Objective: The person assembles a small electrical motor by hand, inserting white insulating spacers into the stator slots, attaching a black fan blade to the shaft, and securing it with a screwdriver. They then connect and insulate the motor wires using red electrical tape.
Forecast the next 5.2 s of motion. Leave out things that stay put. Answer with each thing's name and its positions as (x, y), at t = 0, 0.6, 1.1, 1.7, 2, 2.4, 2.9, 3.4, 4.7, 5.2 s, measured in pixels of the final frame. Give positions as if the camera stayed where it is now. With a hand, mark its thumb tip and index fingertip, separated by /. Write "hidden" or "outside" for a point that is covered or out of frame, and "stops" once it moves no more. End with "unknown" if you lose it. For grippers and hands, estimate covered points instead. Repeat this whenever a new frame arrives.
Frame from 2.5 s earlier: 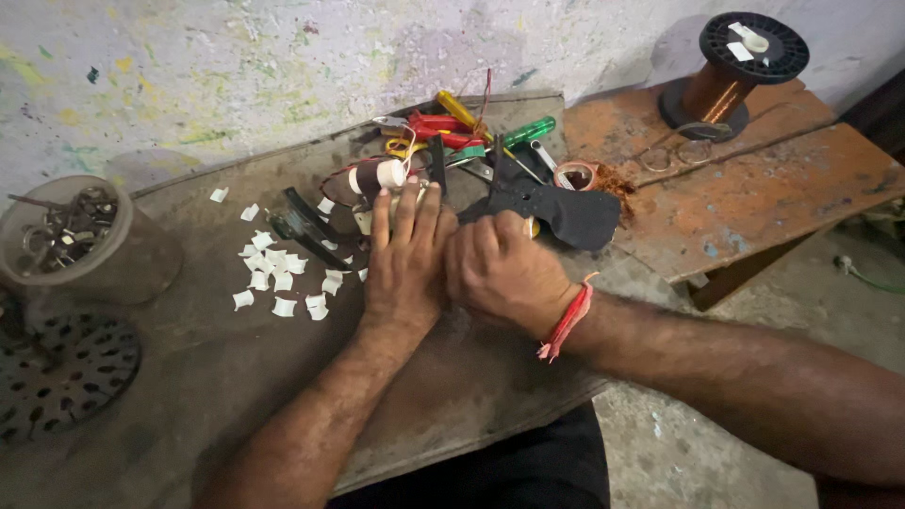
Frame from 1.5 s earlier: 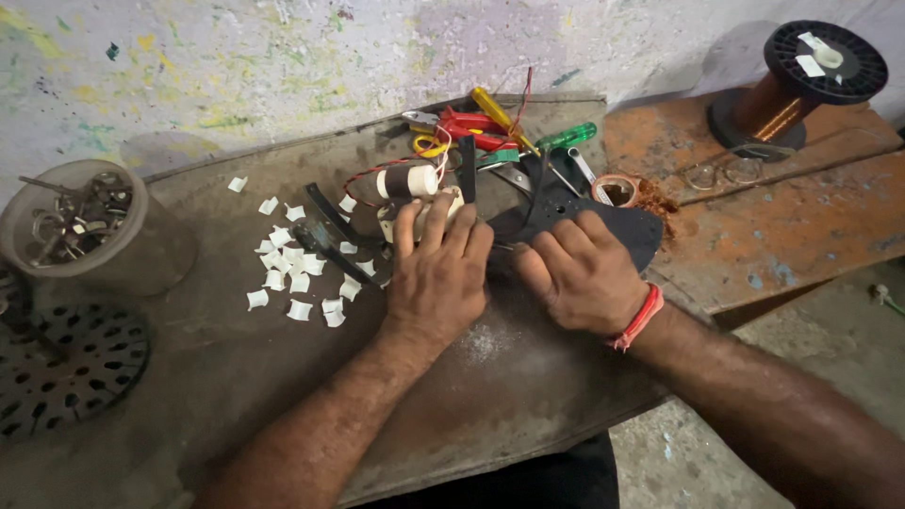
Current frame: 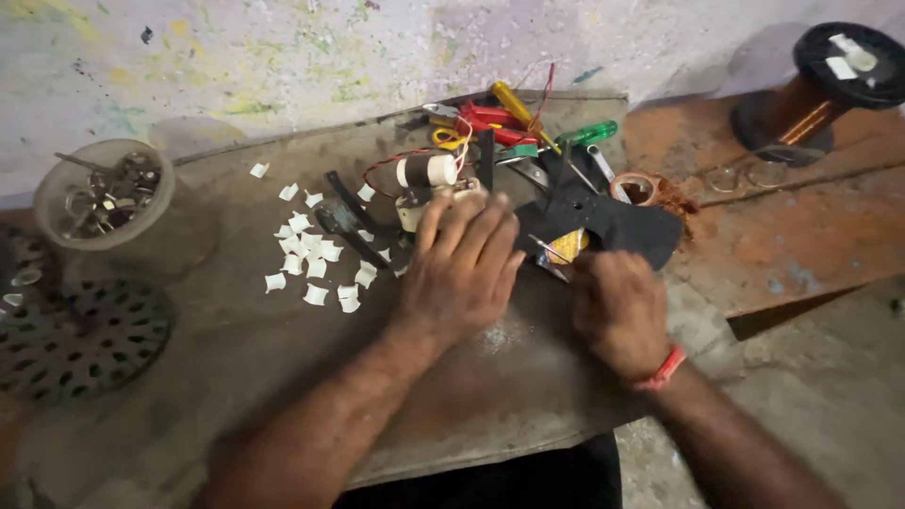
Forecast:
cream electric motor with black mounting legs: (436, 206) (457, 235) (436, 258) (460, 220) (469, 235) (469, 235) (472, 232) (469, 231) (463, 218) (474, 213)
small steel wrench: (554, 253) (595, 262) (598, 268) (599, 271) (574, 271) (557, 251) (527, 239) (531, 246) (567, 264) (577, 257)
left hand: (518, 255)/(510, 216) (393, 246)/(408, 236) (529, 303)/(522, 280) (537, 253)/(528, 230) (491, 317)/(489, 310) (444, 290)/(415, 231) (475, 287)/(436, 198) (472, 273)/(453, 195) (495, 265)/(519, 210) (512, 242)/(513, 234)
right hand: (580, 279)/(577, 262) (604, 279)/(609, 266) (604, 281)/(612, 268) (607, 290)/(606, 276) (596, 286)/(585, 267) (587, 278)/(574, 245) (531, 288)/(528, 267) (544, 271)/(556, 271) (563, 267)/(569, 259) (557, 247)/(555, 251)

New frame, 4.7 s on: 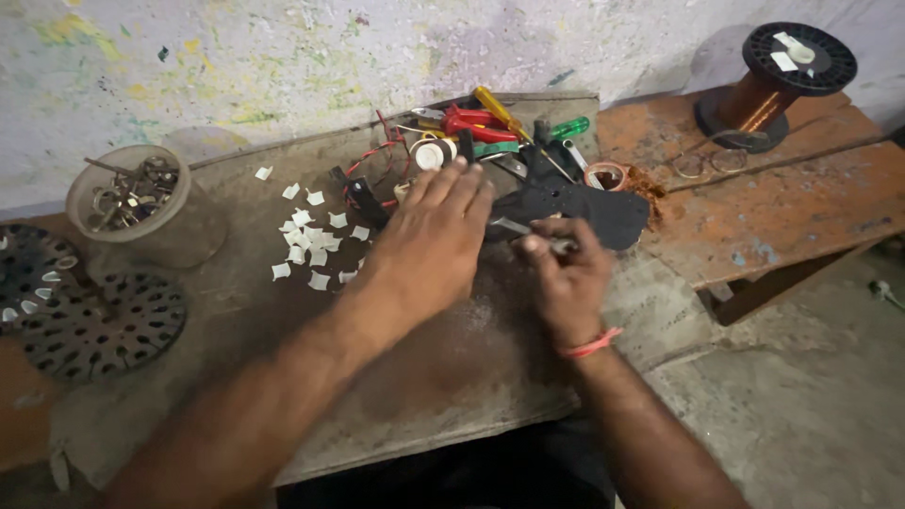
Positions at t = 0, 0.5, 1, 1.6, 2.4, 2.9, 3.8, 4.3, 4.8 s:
cream electric motor with black mounting legs: (433, 191) (446, 191) (439, 188) (439, 188) (437, 188) (437, 185) (427, 189) (421, 185) (425, 209)
small steel wrench: (533, 236) (540, 226) (533, 212) (535, 260) (534, 222) (535, 217) (530, 214) (552, 208) (535, 202)
left hand: (464, 235)/(483, 183) (482, 217)/(483, 211) (482, 215)/(488, 202) (479, 212)/(480, 207) (484, 210)/(483, 203) (487, 210)/(484, 200) (483, 214)/(478, 204) (441, 252)/(444, 231) (404, 233)/(407, 220)
right hand: (529, 238)/(536, 231) (521, 218)/(521, 223) (550, 202)/(540, 212) (521, 250)/(521, 243) (520, 210)/(515, 219) (524, 204)/(518, 212) (527, 204)/(516, 216) (578, 206)/(550, 205) (540, 192)/(539, 185)

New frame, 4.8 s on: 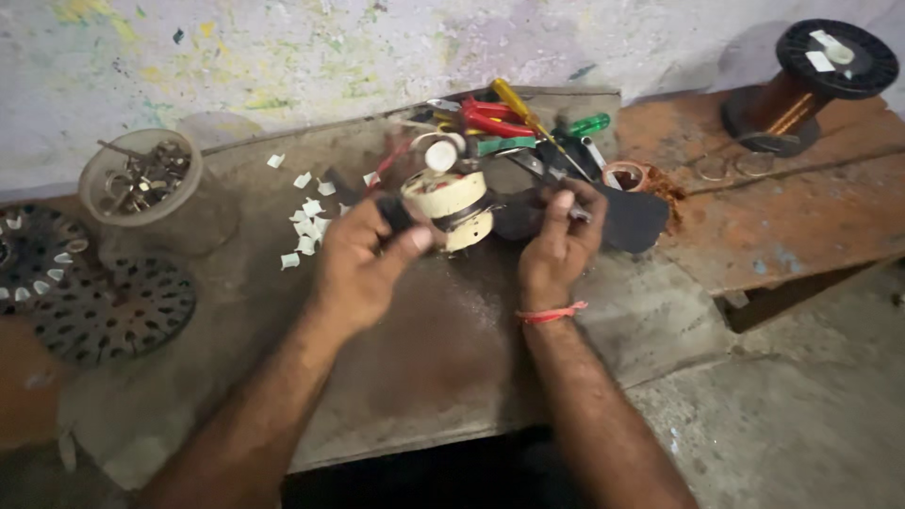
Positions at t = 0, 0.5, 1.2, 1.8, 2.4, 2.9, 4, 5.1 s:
cream electric motor with black mounting legs: (448, 206) (429, 201) (477, 186) (447, 203) (445, 203) (444, 197) (444, 190) (432, 189)
small steel wrench: (560, 202) (560, 207) (551, 220) (540, 208) (544, 193) (552, 192) (569, 212) (541, 193)
left hand: (426, 230)/(429, 217) (537, 215)/(523, 186) (500, 204)/(496, 184) (396, 214)/(398, 202) (384, 252)/(396, 226) (519, 238)/(510, 186) (502, 211)/(497, 204) (491, 209)/(488, 198)
right hand: (567, 192)/(565, 184) (568, 198)/(549, 195) (588, 209)/(556, 215) (559, 201)/(538, 203) (567, 179)/(543, 183) (572, 180)/(548, 186) (591, 205)/(578, 206) (551, 179)/(534, 196)

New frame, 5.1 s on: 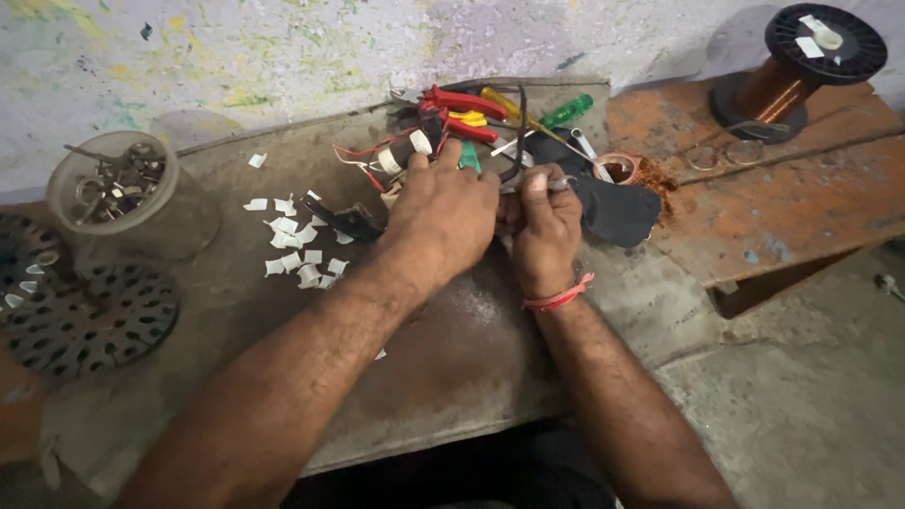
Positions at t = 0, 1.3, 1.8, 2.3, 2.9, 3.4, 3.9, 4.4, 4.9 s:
cream electric motor with black mounting legs: (417, 188) (426, 198) (426, 198) (426, 198) (426, 198) (436, 196) (433, 194) (437, 193) (429, 187)
small steel wrench: (529, 188) (529, 194) (526, 200) (511, 209) (498, 221) (460, 300) (462, 279) (467, 278) (476, 272)
left hand: (478, 206)/(475, 195) (395, 428)/(409, 395) (318, 283)/(314, 264) (364, 358)/(348, 342) (397, 266)/(393, 224) (422, 264)/(421, 230) (434, 249)/(422, 231) (435, 233)/(419, 240) (434, 237)/(415, 241)
right hand: (538, 174)/(522, 191) (555, 179)/(539, 192) (545, 188)/(529, 198) (517, 197)/(505, 210) (518, 215)/(502, 217) (444, 294)/(443, 277) (444, 265)/(441, 258) (451, 264)/(451, 268) (456, 259)/(455, 269)

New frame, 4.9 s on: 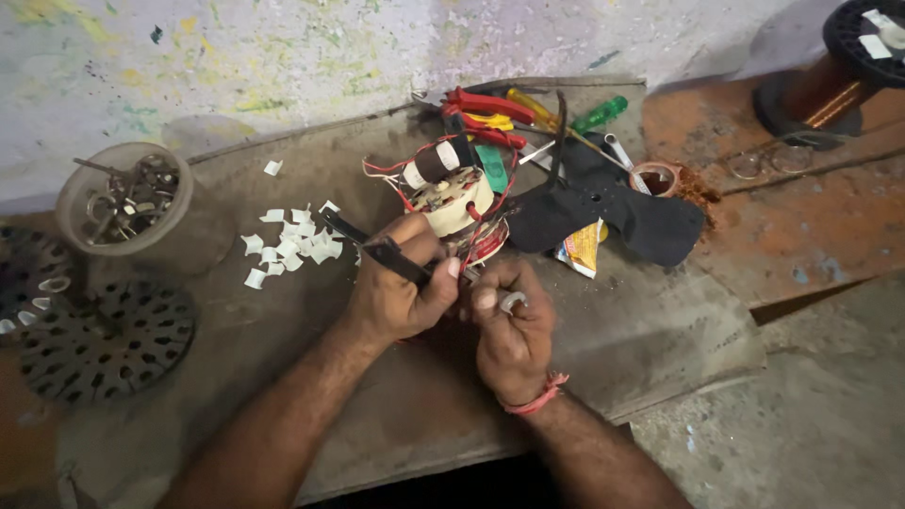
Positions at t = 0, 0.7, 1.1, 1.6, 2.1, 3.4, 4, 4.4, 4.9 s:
cream electric motor with black mounting legs: (455, 209) (454, 210) (453, 217) (451, 220) (443, 222) (420, 199) (427, 207) (420, 208) (429, 206)
small steel wrench: (503, 300) (551, 354) (632, 163) (617, 147) stops
left hand: (459, 262)/(438, 264) (458, 262)/(439, 258) (460, 273)/(438, 261) (456, 271)/(442, 263) (457, 290)/(445, 263) (362, 254)/(376, 249) (386, 166)/(380, 151) (332, 276)/(322, 261) (379, 364)/(371, 342)
right hand: (483, 285)/(480, 294) (529, 343)/(522, 331) (618, 170)/(656, 146) (527, 488)/(528, 452) (569, 506)/(562, 475) (449, 153)/(455, 120) (429, 139)/(440, 127) (417, 161)/(419, 135) (424, 164)/(428, 131)

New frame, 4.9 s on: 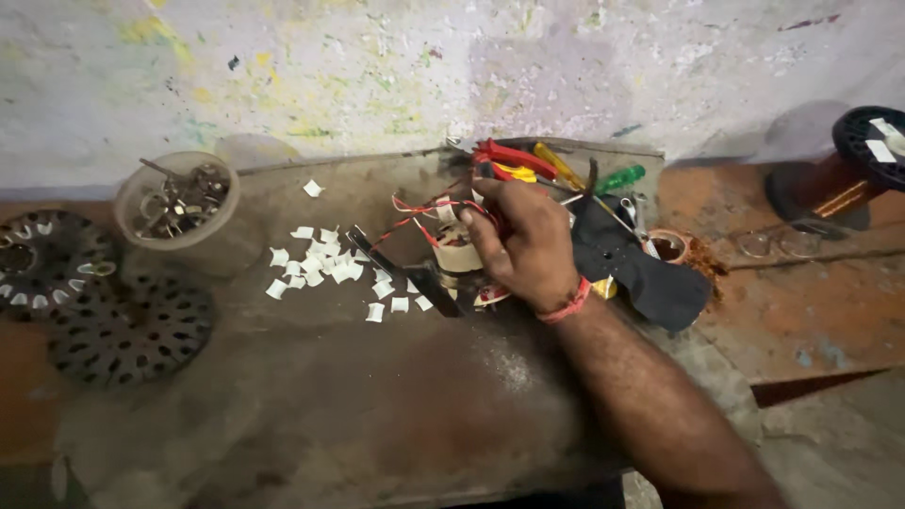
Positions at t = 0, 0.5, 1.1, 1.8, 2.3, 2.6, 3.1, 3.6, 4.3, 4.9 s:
cream electric motor with black mounting legs: (464, 252) (467, 249) (473, 247) (479, 195) (438, 201) (435, 207) stops
left hand: (395, 397)/(388, 374) (406, 499)/(408, 460) (462, 313)/(457, 284) (444, 126)/(441, 156) (373, 120)/(382, 123) (381, 145)/(386, 156) (400, 151)/(401, 137) (434, 182)/(452, 166) (435, 195)/(452, 166) (450, 191)/(432, 176)
right hand: (464, 214)/(472, 186) (621, 137)/(627, 122) (606, 138)/(551, 173) (555, 188)/(526, 170) (497, 263)/(487, 252) (487, 251)/(478, 249) (538, 168)/(535, 179) (533, 178)/(534, 178) (526, 186)/(527, 184) (526, 187)/(526, 186)

